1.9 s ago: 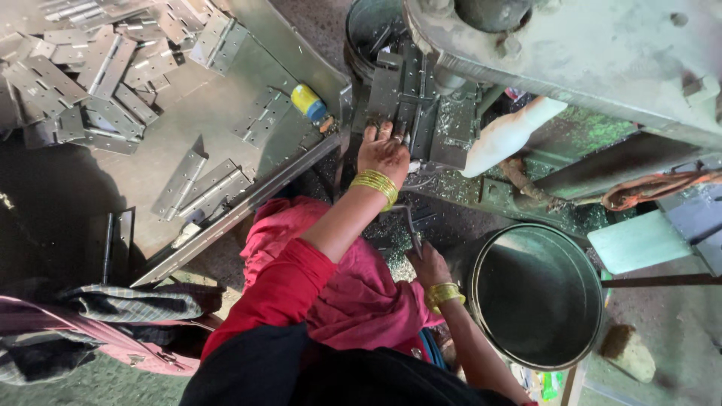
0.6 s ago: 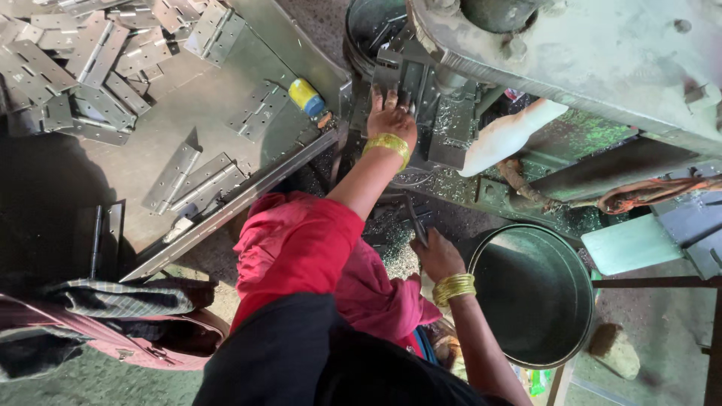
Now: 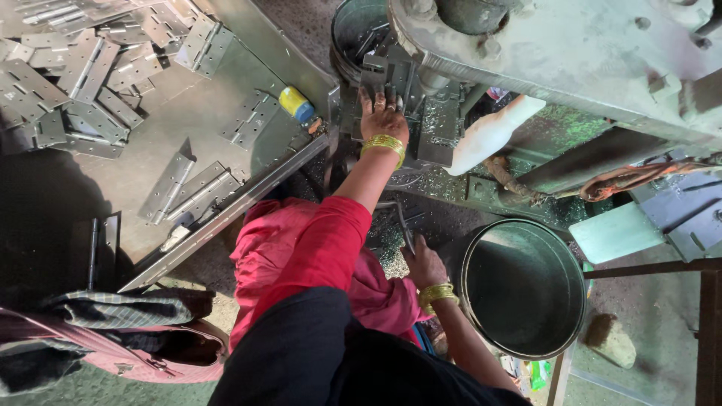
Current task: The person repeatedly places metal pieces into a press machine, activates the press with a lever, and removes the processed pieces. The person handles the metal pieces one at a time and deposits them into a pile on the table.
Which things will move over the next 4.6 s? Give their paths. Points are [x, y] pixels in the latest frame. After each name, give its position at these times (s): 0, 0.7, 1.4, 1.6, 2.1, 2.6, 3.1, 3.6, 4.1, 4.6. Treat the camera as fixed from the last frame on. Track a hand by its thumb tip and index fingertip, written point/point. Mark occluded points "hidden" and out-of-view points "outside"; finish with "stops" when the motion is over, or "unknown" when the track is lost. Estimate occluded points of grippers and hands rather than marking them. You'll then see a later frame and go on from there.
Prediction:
steel hinge: [397, 81] [397, 107] [397, 130] [398, 123] [393, 134] [388, 141] [398, 144] [395, 133] [394, 122] [397, 104]
left hand: [396, 120]/[396, 96] [434, 140]/[444, 123] [398, 152]/[392, 151] [397, 149]/[390, 151] [402, 175]/[405, 144] [379, 176]/[393, 152] [391, 174]/[389, 141] [388, 164]/[386, 144] [389, 157]/[384, 147] [392, 139]/[387, 119]
right hand: [405, 243]/[416, 237] [403, 232]/[419, 220] [404, 241]/[418, 226] [405, 241]/[420, 229] [404, 240]/[417, 228] [403, 242]/[418, 232] [403, 244]/[417, 233] [394, 253]/[403, 244] [395, 253]/[409, 251] [398, 254]/[412, 254]

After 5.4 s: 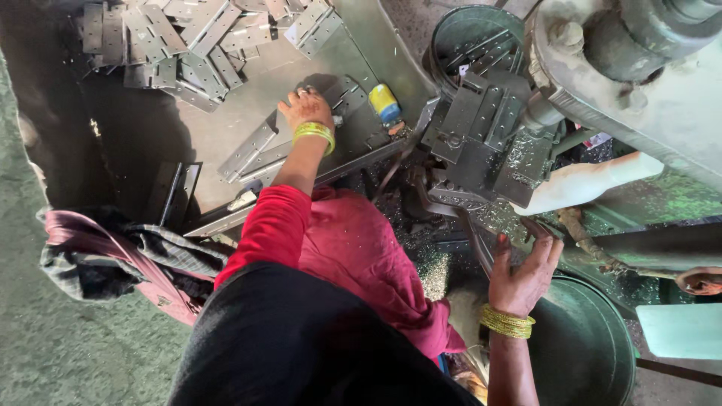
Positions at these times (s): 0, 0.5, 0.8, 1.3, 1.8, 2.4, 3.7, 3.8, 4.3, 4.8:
bent metal press lever: [474, 235] [474, 235] [474, 235] [474, 235] [478, 246] [462, 247] [457, 246] [458, 245] [449, 248] [496, 243]
steel hinge: [342, 99] [335, 100] [435, 61] [476, 71] [486, 170] [502, 152] [514, 117] [517, 109] [522, 104] [510, 190]
left hand: [319, 109]/[310, 90] [325, 111]/[315, 104] [400, 118]/[412, 90] [436, 124]/[445, 105] [463, 212]/[477, 175] [471, 169]/[468, 168] [488, 138]/[487, 120] [489, 137]/[490, 117] [491, 138]/[491, 116] [455, 196]/[466, 186]
right hand: [502, 237]/[529, 224] [493, 240]/[516, 228] [488, 247]/[508, 236] [490, 240]/[509, 231] [469, 248]/[495, 236] [452, 265]/[467, 267] [446, 267]/[460, 271] [448, 267]/[459, 271] [444, 271]/[456, 275] [512, 243]/[533, 224]

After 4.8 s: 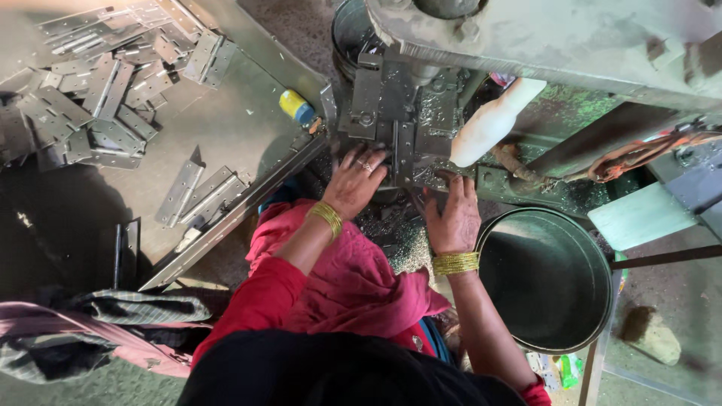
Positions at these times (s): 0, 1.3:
bent metal press lever: [417, 203] [407, 220]
steel hinge: [396, 152] [387, 110]
left hand: [376, 175]/[383, 164] [390, 140]/[387, 144]
right hand: [431, 199]/[441, 176] [407, 240]/[424, 235]

